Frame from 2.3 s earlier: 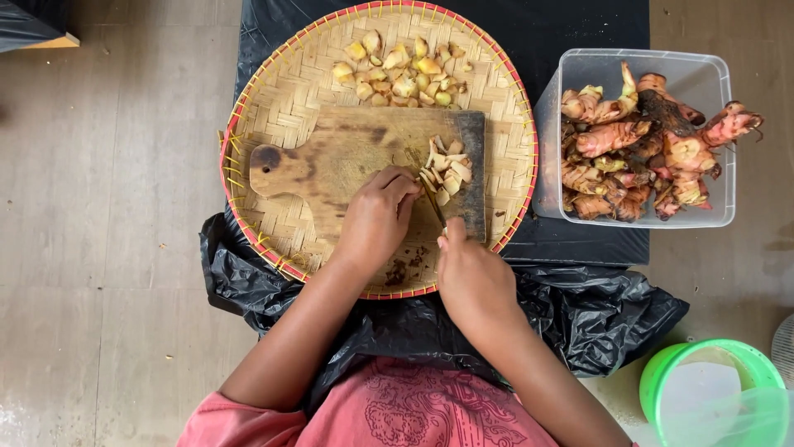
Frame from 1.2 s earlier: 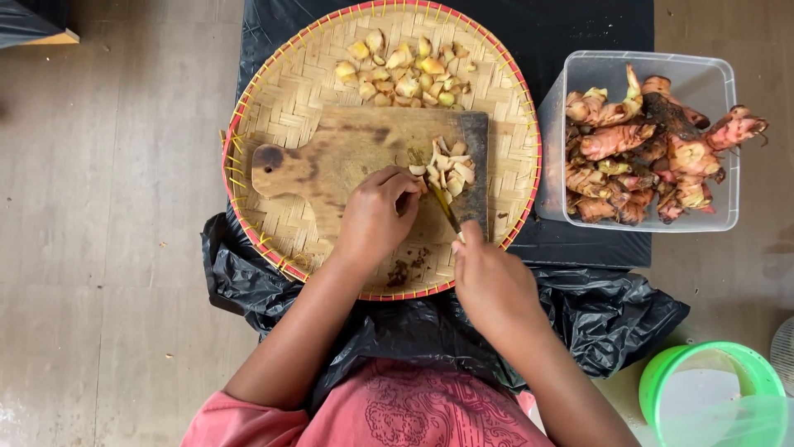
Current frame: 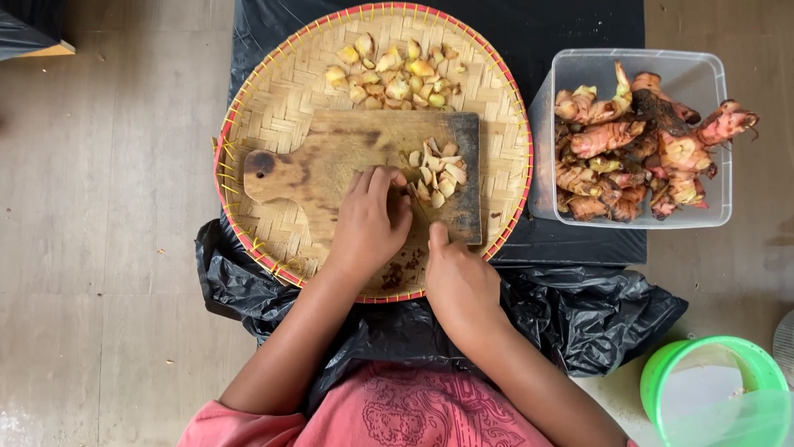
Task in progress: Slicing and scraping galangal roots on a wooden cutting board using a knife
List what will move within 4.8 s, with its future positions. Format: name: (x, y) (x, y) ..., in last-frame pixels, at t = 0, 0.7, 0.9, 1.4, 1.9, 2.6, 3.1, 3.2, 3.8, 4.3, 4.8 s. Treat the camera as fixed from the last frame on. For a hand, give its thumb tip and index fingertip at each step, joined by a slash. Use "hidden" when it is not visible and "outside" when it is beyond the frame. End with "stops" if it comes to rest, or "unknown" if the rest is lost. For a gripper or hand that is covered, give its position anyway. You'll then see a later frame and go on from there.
small knife with wooden handle: (431, 221) (428, 218) (445, 241) (448, 229) (434, 225) (423, 198) (448, 246) (452, 241) (431, 223) (429, 227) (439, 244)
left hand: (403, 203)/(400, 184) (402, 198)/(403, 192) (402, 196)/(403, 194) (400, 196)/(403, 193) (403, 192)/(407, 185) (404, 193)/(404, 192) (407, 197)/(406, 200) (405, 200)/(405, 201) (404, 195)/(403, 197) stops
right hand: (434, 248)/(444, 237) (436, 249)/(439, 229) (452, 270)/(458, 246) (448, 249)/(457, 235) (433, 246)/(446, 240) (431, 236)/(433, 203) (451, 267)/(462, 256) (454, 259)/(463, 247) (435, 253)/(444, 241) (445, 268)/(443, 233) (451, 278)/(455, 260)

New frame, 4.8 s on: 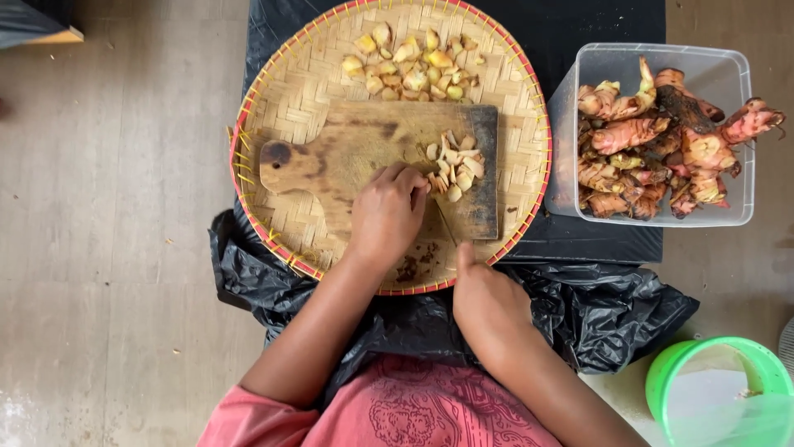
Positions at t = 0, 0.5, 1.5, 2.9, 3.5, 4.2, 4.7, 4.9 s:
small knife with wooden handle: (454, 242) (470, 240) (477, 206) (469, 190) (467, 221) (467, 227) (455, 230) (452, 230)
small piece of galangal: (428, 181) (432, 181) (444, 193) (443, 201) (395, 164) (422, 175) (425, 192) (424, 192)
left hand: (422, 189)/(422, 189) (427, 193)/(430, 166) (439, 209)/(439, 168) (431, 207)/(442, 189) (385, 168)/(393, 153) (408, 194)/(425, 178) (417, 196)/(419, 193) (418, 194)/(419, 194)
right hand: (467, 276)/(470, 258) (472, 256)/(478, 243) (453, 219)/(461, 205) (460, 207)/(448, 198) (477, 235)/(465, 204) (469, 242)/(464, 214) (464, 253)/(453, 222) (459, 251)/(447, 224)

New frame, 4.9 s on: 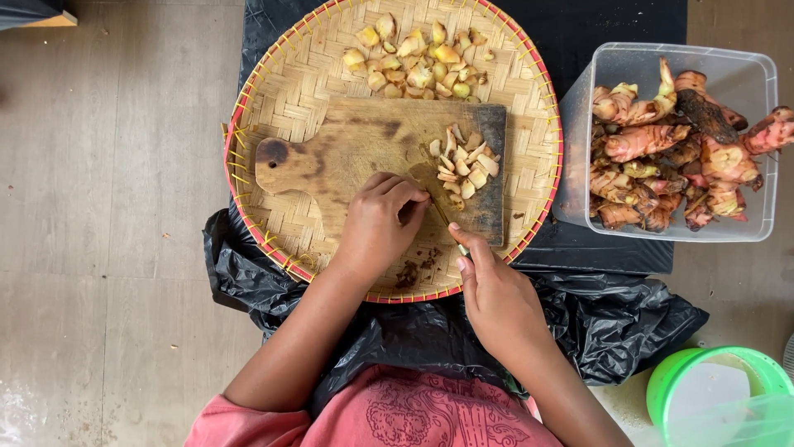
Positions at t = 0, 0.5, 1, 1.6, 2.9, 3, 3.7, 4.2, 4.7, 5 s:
small knife with wooden handle: (457, 238) (451, 237) (454, 241) (449, 228) (454, 231) (450, 223) (467, 231) (474, 249) (431, 246) (442, 256)
pile of thin galangal slices: (464, 163) (464, 163) (464, 163) (464, 163) (464, 163) (464, 163) (464, 163) (464, 163) (473, 164) (474, 175)
left hand: (422, 200)/(422, 200) (421, 200)/(423, 201) (421, 204)/(422, 202) (420, 200)/(421, 197) (419, 194)/(420, 195) (420, 194)/(418, 196) (422, 198)/(421, 196) (400, 176)/(404, 164) (463, 186)/(476, 182) (481, 176)/(488, 174)
right hand: (463, 262)/(451, 231) (459, 266)/(449, 230) (460, 263)/(450, 236) (456, 253)/(445, 226) (459, 259)/(449, 231) (458, 247)/(447, 222) (475, 253)/(464, 221) (483, 267)/(477, 222) (442, 260)/(434, 240) (448, 271)/(442, 250)

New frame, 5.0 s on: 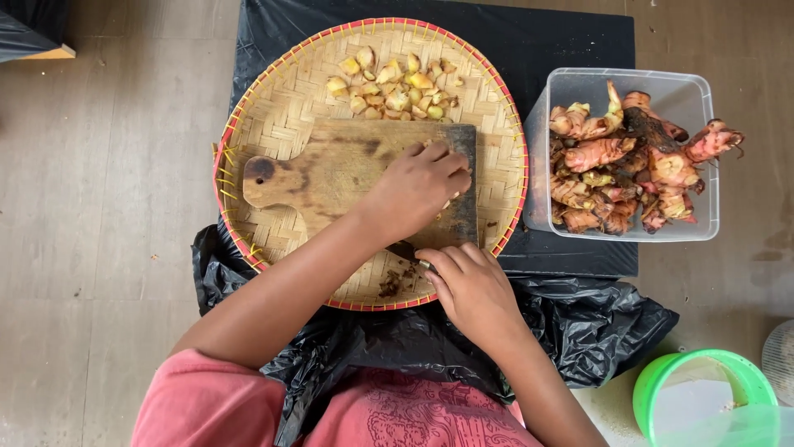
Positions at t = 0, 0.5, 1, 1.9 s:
pile of thin galangal slices: (449, 186) (444, 180) (442, 182) (437, 175)
left hand: (454, 186)/(460, 184) (429, 171)/(433, 159) (422, 177)/(424, 163) (424, 221)/(418, 133)
right hand: (426, 275)/(419, 255) (430, 270)/(420, 252) (423, 272)/(418, 258) (433, 217)/(469, 142)

